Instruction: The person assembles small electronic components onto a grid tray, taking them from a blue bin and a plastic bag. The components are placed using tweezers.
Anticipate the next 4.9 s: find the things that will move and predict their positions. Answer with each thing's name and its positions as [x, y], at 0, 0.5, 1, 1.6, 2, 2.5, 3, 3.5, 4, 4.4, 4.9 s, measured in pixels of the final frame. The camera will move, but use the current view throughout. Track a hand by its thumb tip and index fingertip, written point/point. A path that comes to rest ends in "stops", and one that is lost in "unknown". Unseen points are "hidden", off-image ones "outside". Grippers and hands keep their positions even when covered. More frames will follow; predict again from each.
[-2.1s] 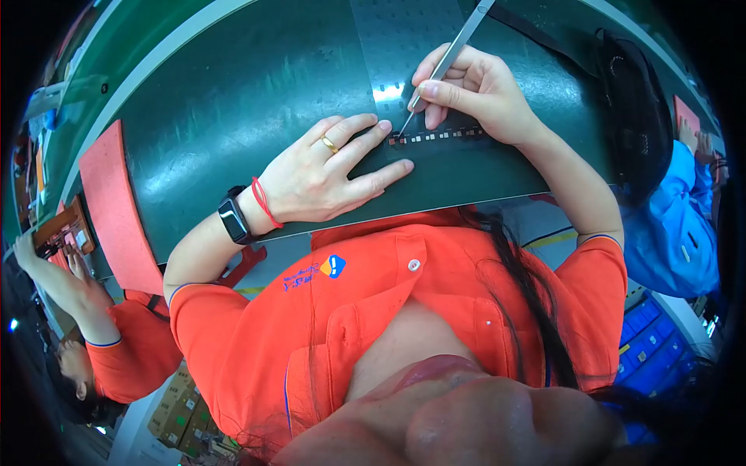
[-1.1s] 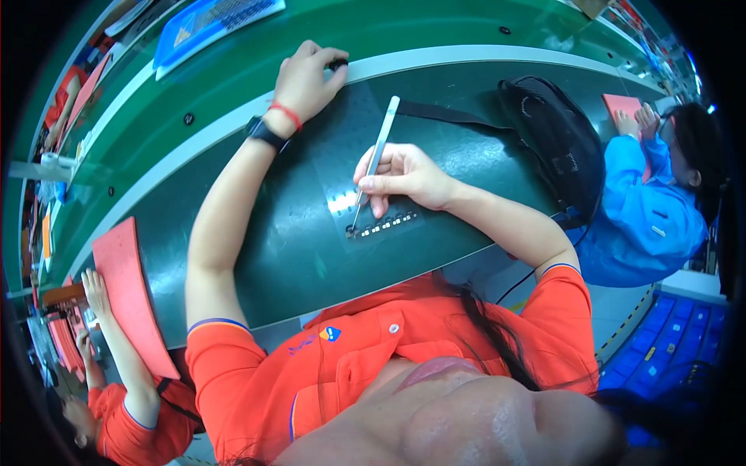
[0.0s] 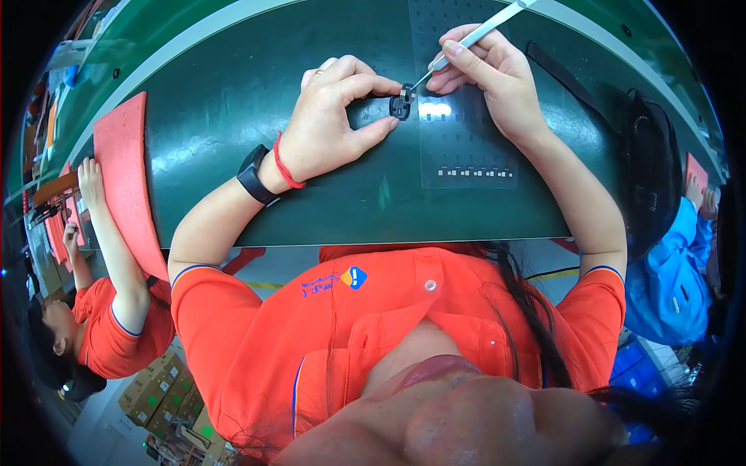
metal tweezers: [472, 38] [468, 41] [466, 44] [463, 47] [462, 49] [461, 50] [472, 118] [486, 75] [474, 64] [472, 58] [466, 55]
tiny flex circuit component: [407, 93] [399, 105] stops
right hand: [452, 51]/[439, 45] [437, 65]/[430, 55] stops

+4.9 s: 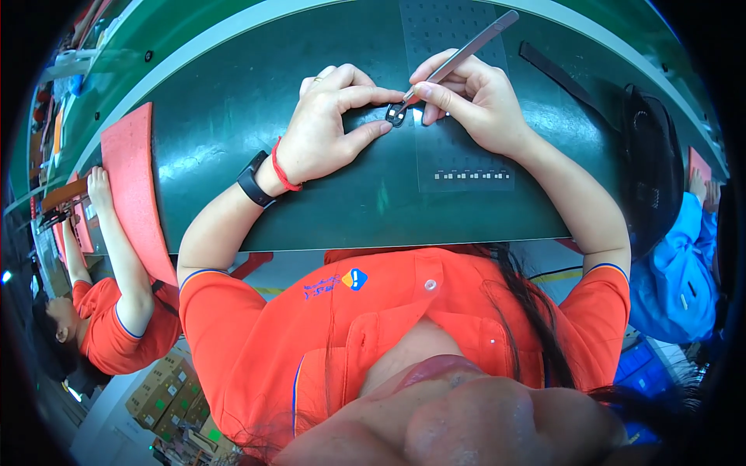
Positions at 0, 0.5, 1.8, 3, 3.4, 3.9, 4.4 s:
metal tweezers: [459, 57] [458, 51] [513, 114] [511, 124] [518, 112] [502, 68] [483, 79]
black oval plastic housing: [395, 114] [392, 98] hidden hidden hidden [203, 4] [203, 4]
tiny flex circuit component: [395, 114] [390, 98] hidden hidden hidden hidden hidden
tiny flex circuit component: [439, 176] [439, 176] [439, 176] [440, 173] [457, 157] [437, 119] [425, 137]
left hand: [381, 125]/[397, 104] [386, 113]/[394, 86] [423, 218]/[448, 183] [419, 215]/[450, 186] [422, 218]/[452, 186] outside outside
right hand: [426, 90]/[418, 79] [433, 70]/[425, 62] [478, 144]/[476, 127] [478, 150]/[474, 135] [503, 124]/[496, 113] [481, 80]/[477, 68] [457, 105]/[454, 93]

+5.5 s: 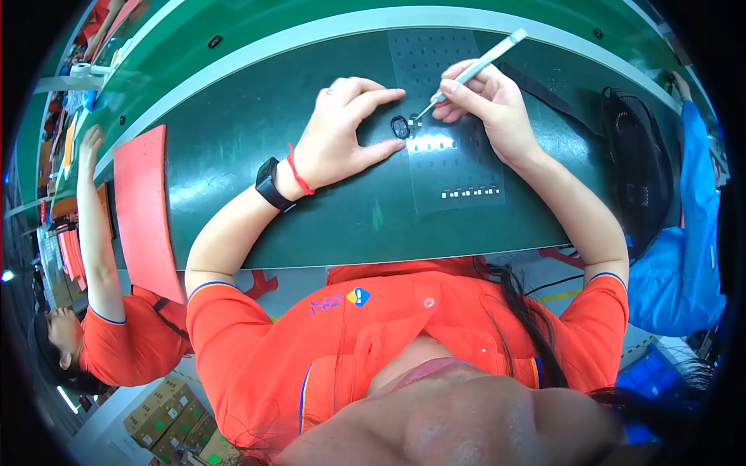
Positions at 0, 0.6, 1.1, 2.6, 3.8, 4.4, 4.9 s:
metal tweezers: [470, 73] [460, 66] [453, 72] [470, 77] [466, 65] [513, 131] [503, 135]
black oval plastic housing: [400, 127] [404, 122] [402, 122] [402, 123] [303, 5] [262, 15] [262, 15]
left hand: [394, 138]/[403, 95] [395, 139]/[399, 116] [394, 141]/[396, 116] [395, 139]/[400, 115] [308, 7]/outside [423, 233]/[448, 203] [420, 230]/[444, 203]
right hand: [453, 83]/[446, 75] [429, 92]/[427, 81] [426, 95]/[424, 83] [438, 103]/[430, 93] [441, 80]/[436, 73] [482, 159]/[476, 146] [478, 162]/[472, 152]

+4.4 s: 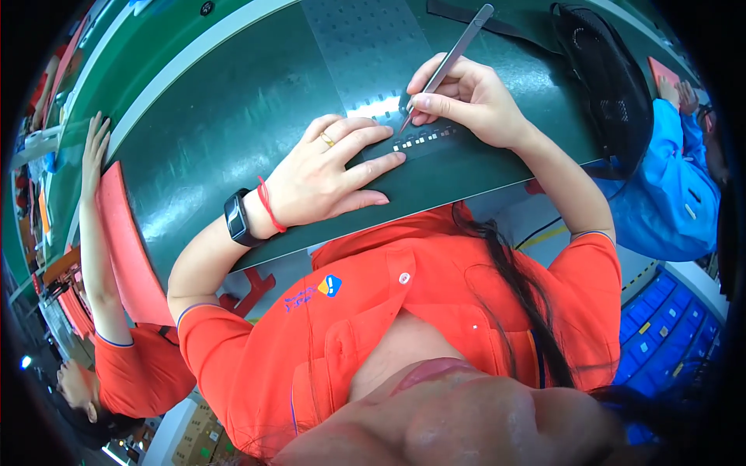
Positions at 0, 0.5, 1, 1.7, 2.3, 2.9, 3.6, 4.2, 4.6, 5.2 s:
metal tweezers: [449, 63] [439, 70] [437, 69] [406, 39] [417, 32] [339, 5] [341, 24] stops
black oval plastic housing: outside outside outside outside outside [278, 101] [292, 96] [296, 95] [299, 96] hidden
tiny flex circuit component: [399, 147] [396, 144] [393, 144] [393, 123] [399, 110] [304, 83] [310, 95] stops
left hand: [380, 194]/[397, 156] [377, 191]/[394, 157] [376, 189]/[392, 157] outside outside [315, 114]/[293, 80] [308, 113]/[307, 86] stops
right hand: [421, 101]/[412, 90] [419, 105]/[410, 97] [416, 108]/[410, 100] [399, 62]/[388, 58] [410, 50]/[401, 47] [320, 27]/[316, 22] [322, 51]/[320, 45] [323, 50]/[320, 43] [323, 52]/[320, 45] [325, 57]/[320, 49]

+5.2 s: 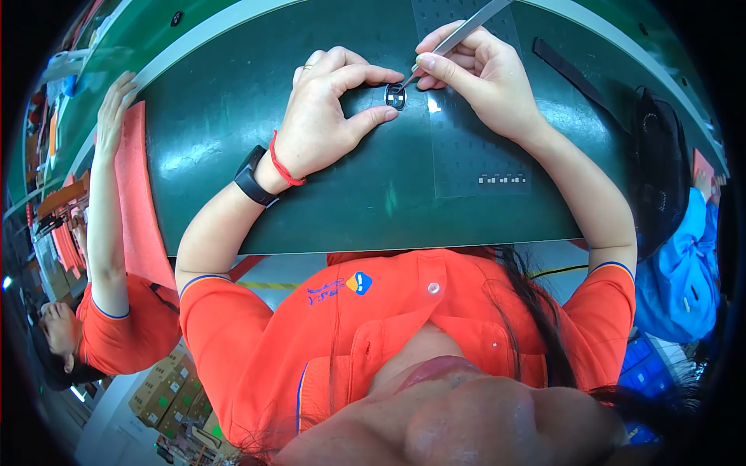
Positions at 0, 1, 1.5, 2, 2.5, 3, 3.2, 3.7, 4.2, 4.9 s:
metal tweezers: [457, 37] [484, 54] [500, 30] [559, 109] [547, 117] [545, 121] [546, 116] [546, 73] [495, 22] [493, 27]
black oval plastic housing: hidden [394, 96] outside outside stops
tiny flex circuit component: [483, 179] [483, 179] [483, 179] [483, 179] [483, 179] [484, 181] [487, 176] [498, 119] hidden hidden
right hand: [429, 61]/[422, 49] [433, 77]/[427, 68] [466, 43]/[456, 28] [529, 136]/[521, 123] [516, 150]/[510, 139] [519, 149]/[513, 136] [519, 145]/[512, 134] [536, 76]/[527, 68] [473, 37]/[463, 30] [474, 44]/[465, 38]

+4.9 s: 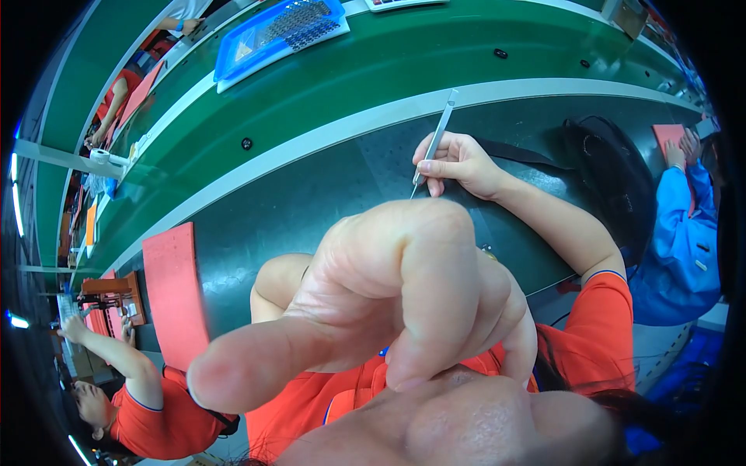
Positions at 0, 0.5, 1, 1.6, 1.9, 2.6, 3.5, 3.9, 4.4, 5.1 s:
metal tweezers: [434, 144] [437, 144] [436, 143] [443, 131] [440, 138] [435, 141] [434, 147] [437, 146] [432, 139] [395, 154]
black oval plastic housing: [500, 54] [500, 54] [500, 54] [500, 54] [500, 54] [500, 54] [442, 58] [356, 141] [359, 218] [365, 221]
tiny flex circuit component: hidden hidden hidden hidden hidden hidden [410, 213] [411, 209] [397, 198] [369, 217]
left hand: [169, 360]/[423, 379] [171, 375]/[416, 376] [175, 364]/[433, 354] [229, 253]/[442, 289] [205, 269]/[407, 306] [225, 158]/[410, 254] [453, 65]/[442, 59] [385, 146]/[375, 136] [375, 231]/[362, 198] [366, 234]/[361, 210]
right hand: [424, 164]/[418, 161] [426, 165]/[421, 160] [425, 162]/[419, 160] [425, 161]/[420, 157] [426, 162]/[421, 158] [423, 164]/[416, 160] [424, 173]/[419, 168] [426, 168]/[421, 163] [418, 152]/[411, 146] [383, 173]/[377, 167]

